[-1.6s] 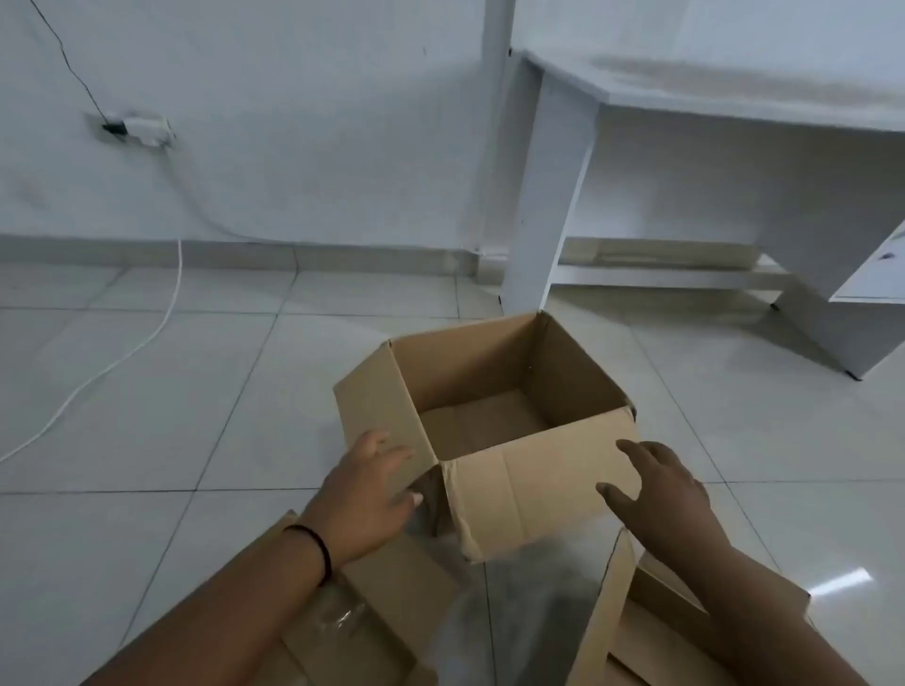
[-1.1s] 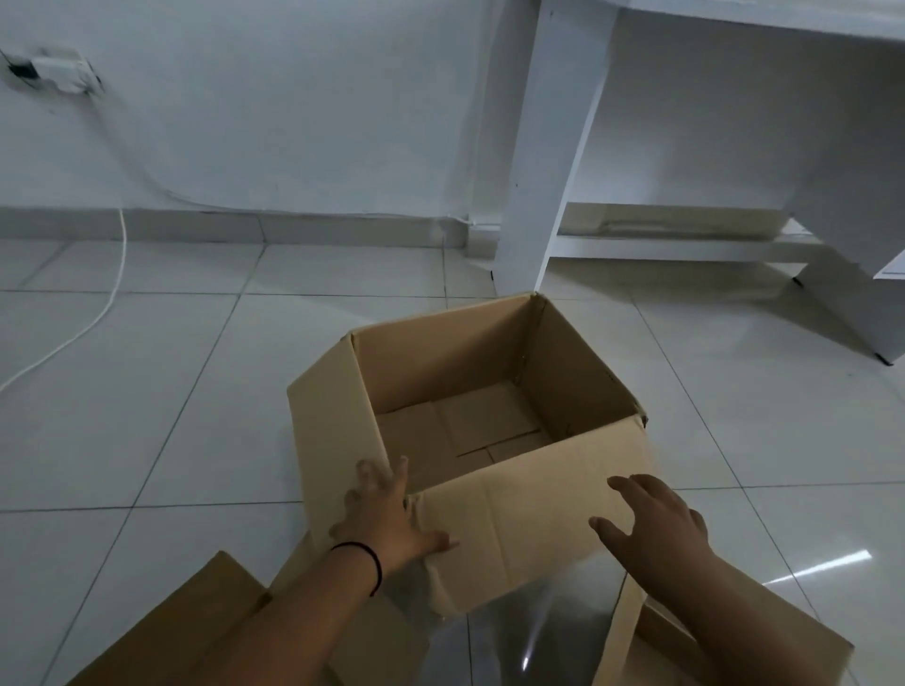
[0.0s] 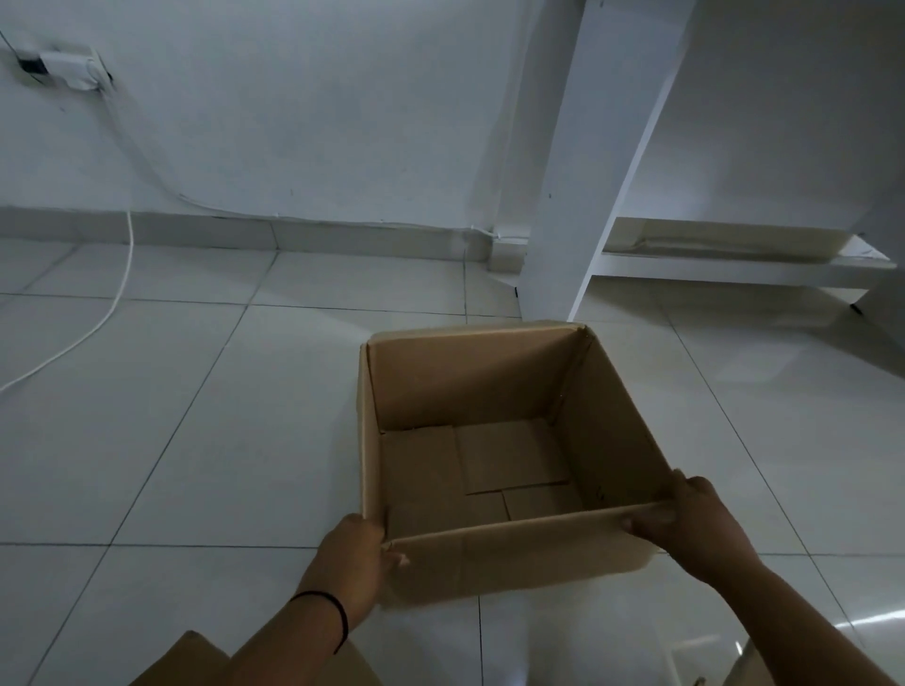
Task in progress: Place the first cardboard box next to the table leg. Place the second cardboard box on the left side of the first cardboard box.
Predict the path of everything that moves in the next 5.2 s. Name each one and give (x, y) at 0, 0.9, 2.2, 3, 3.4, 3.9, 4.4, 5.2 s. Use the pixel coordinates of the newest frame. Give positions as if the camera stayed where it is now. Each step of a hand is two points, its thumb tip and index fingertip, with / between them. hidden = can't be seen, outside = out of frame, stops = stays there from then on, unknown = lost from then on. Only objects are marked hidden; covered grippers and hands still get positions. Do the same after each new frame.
large deep brown cardboard box: (498, 460) (441, 429) (436, 490) stops
shallow cardboard box with red printed sides: (198, 668) (198, 668) (198, 668) outside outside outside outside outside
left hand: (410, 548)/(379, 562) (351, 469)/(294, 414) outside outside outside outside outside outside
right hand: (622, 527)/(663, 487) (540, 480)/(585, 459) outside outside outside outside outside outside

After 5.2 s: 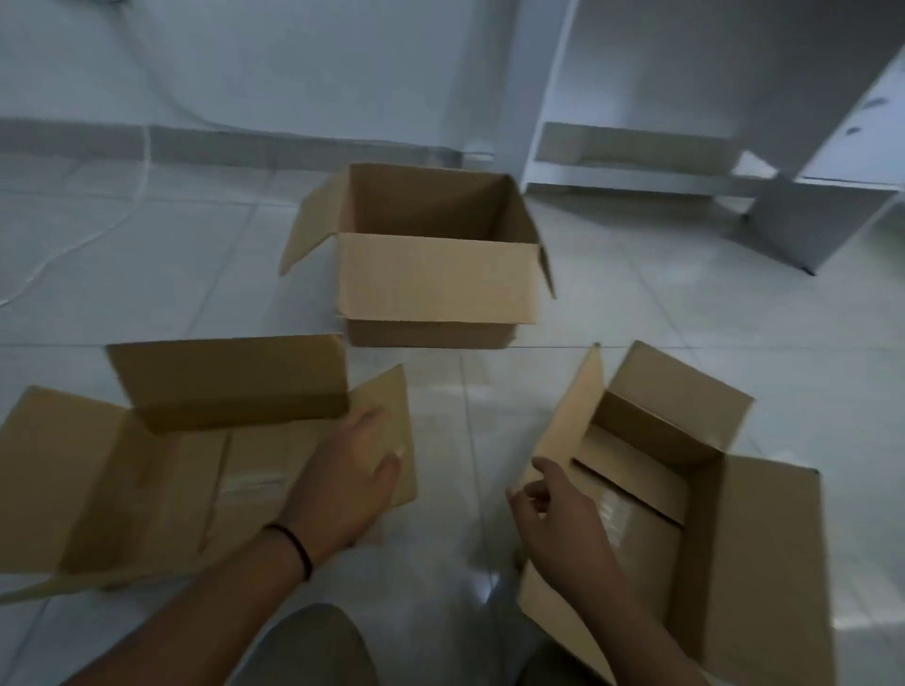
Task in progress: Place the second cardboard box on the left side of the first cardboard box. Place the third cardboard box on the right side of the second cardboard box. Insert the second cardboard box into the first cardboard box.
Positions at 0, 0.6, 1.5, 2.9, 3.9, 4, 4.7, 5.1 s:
shallow cardboard box with red printed sides: (226, 474) (226, 474) (226, 474) (226, 474) (226, 474) (226, 474) (250, 480) (231, 454)
small brown cardboard box with handwriting inside: (643, 516) (620, 522) (600, 494) (614, 471) (611, 445) stops
left hand: (399, 451)/(392, 404) (536, 503)/(532, 491) (530, 574)/(539, 552) (562, 454)/(572, 439) (22, 532)/outside (10, 535)/outside outside/(8, 529) outside
right hand: (510, 482)/(528, 449) (802, 635)/(854, 617) (726, 624)/(714, 619) (732, 561)/(715, 553) (415, 482)/(430, 499) (390, 478)/(410, 497) (370, 487)/(372, 462) (409, 457)/(395, 426)

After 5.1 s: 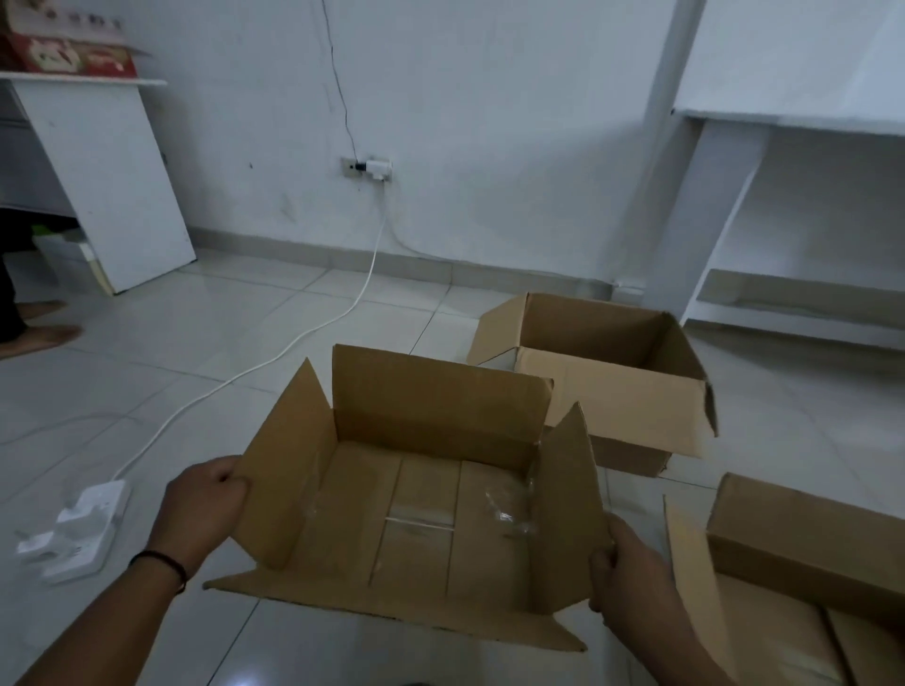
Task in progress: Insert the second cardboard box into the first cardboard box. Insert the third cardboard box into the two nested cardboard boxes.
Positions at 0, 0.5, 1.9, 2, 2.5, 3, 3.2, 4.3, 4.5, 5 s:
shallow cardboard box with red printed sides: (420, 512) (605, 441) (591, 339) (586, 361) (569, 420) (563, 426) (563, 428) (563, 365) stops
small brown cardboard box with handwriting inside: (792, 615) (792, 615) (792, 615) (792, 615) (792, 615) (792, 615) (792, 615) (792, 615) (792, 615) (833, 648)
left hand: (235, 486)/(265, 486) (447, 342)/(476, 350) (525, 269)/(535, 272) (525, 290)/(533, 292) (524, 340)/(520, 340) (528, 345)/(520, 338) (529, 347)/(522, 342) (679, 454)/(671, 422) (706, 526)/(651, 495) (722, 546)/(721, 555)
right hand: (600, 551)/(586, 520) outside (713, 292)/(709, 288) (702, 323)/(701, 316) (677, 370)/(671, 367) (676, 374)/(670, 362) (673, 377)/(666, 378) (885, 533)/(892, 537) outside outside

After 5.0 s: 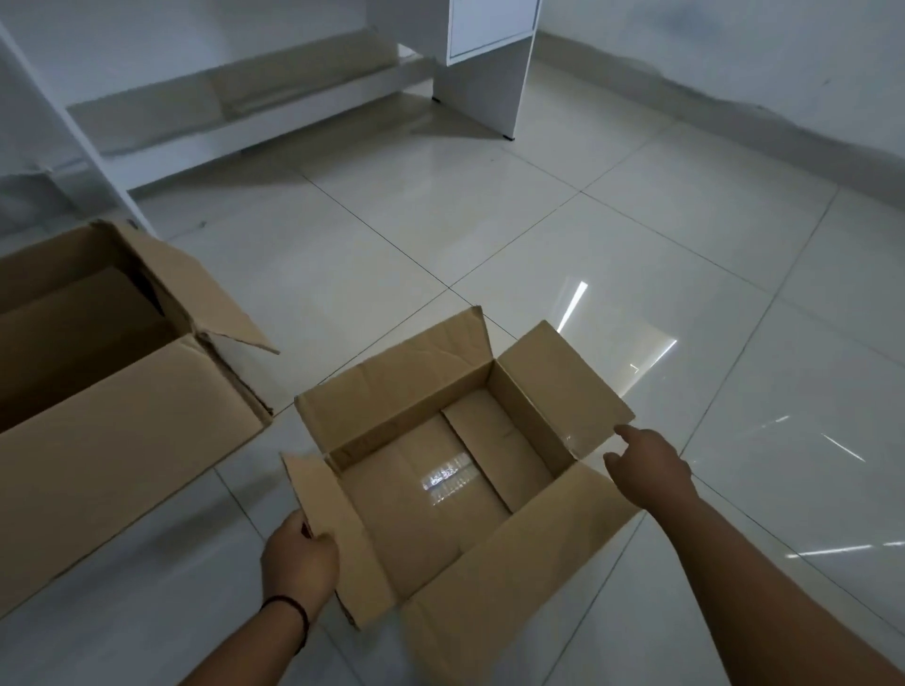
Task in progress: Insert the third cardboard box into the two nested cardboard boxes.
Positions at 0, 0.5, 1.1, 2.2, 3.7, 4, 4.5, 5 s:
small brown cardboard box with handwriting inside: (450, 478) (457, 455) (471, 456) outside (16, 381) (35, 390) (55, 403) (67, 407)
left hand: (322, 538)/(330, 540) (336, 485)/(339, 455) (345, 489)/(352, 477) unknown
right hand: (608, 454)/(617, 425) (588, 445)/(629, 408) (626, 472)/(618, 478) (482, 362)/(425, 294) (133, 269)/(126, 268) (153, 296)/(146, 299) (165, 322)/(167, 303) (156, 333)/(165, 315)

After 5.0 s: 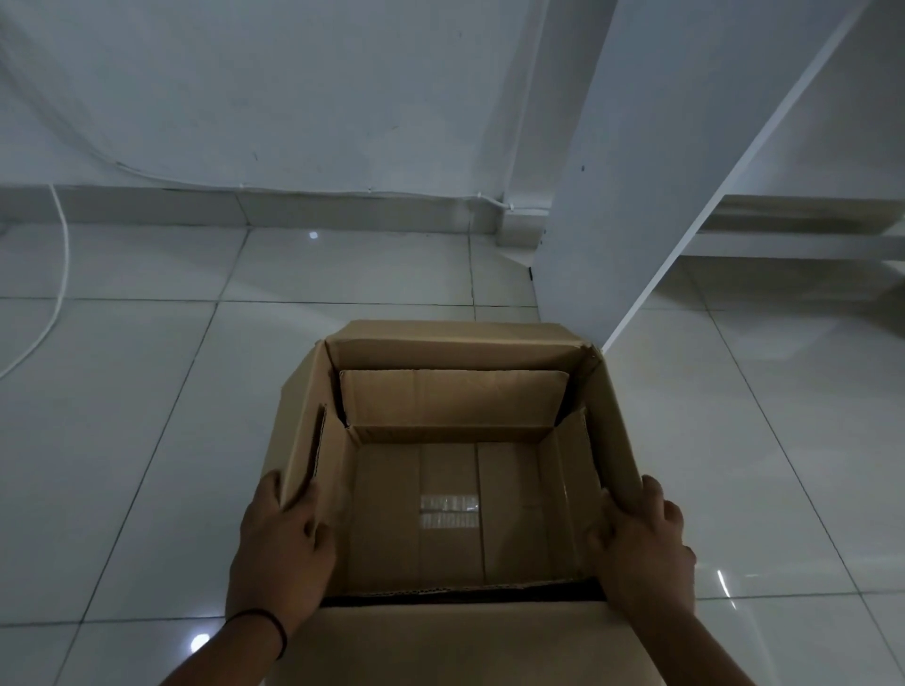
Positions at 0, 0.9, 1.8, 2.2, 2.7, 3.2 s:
large deep brown cardboard box: (452, 502) (443, 482) (414, 283) (415, 248) (421, 218) (417, 221)
small brown cardboard box with handwriting inside: (451, 492) (437, 484) (404, 275) (409, 238) (420, 205) (412, 203)
left hand: (323, 521)/(314, 483) (373, 600)/(292, 480) (354, 320)/(297, 258) (359, 283)/(309, 227) (365, 247)/(319, 196) (362, 245)/(313, 198)
right hand: (596, 526)/(604, 498) (521, 599)/(607, 484) (469, 333)/(536, 279) (466, 291)/(527, 240) (469, 254)/(524, 207) (478, 245)/(508, 208)

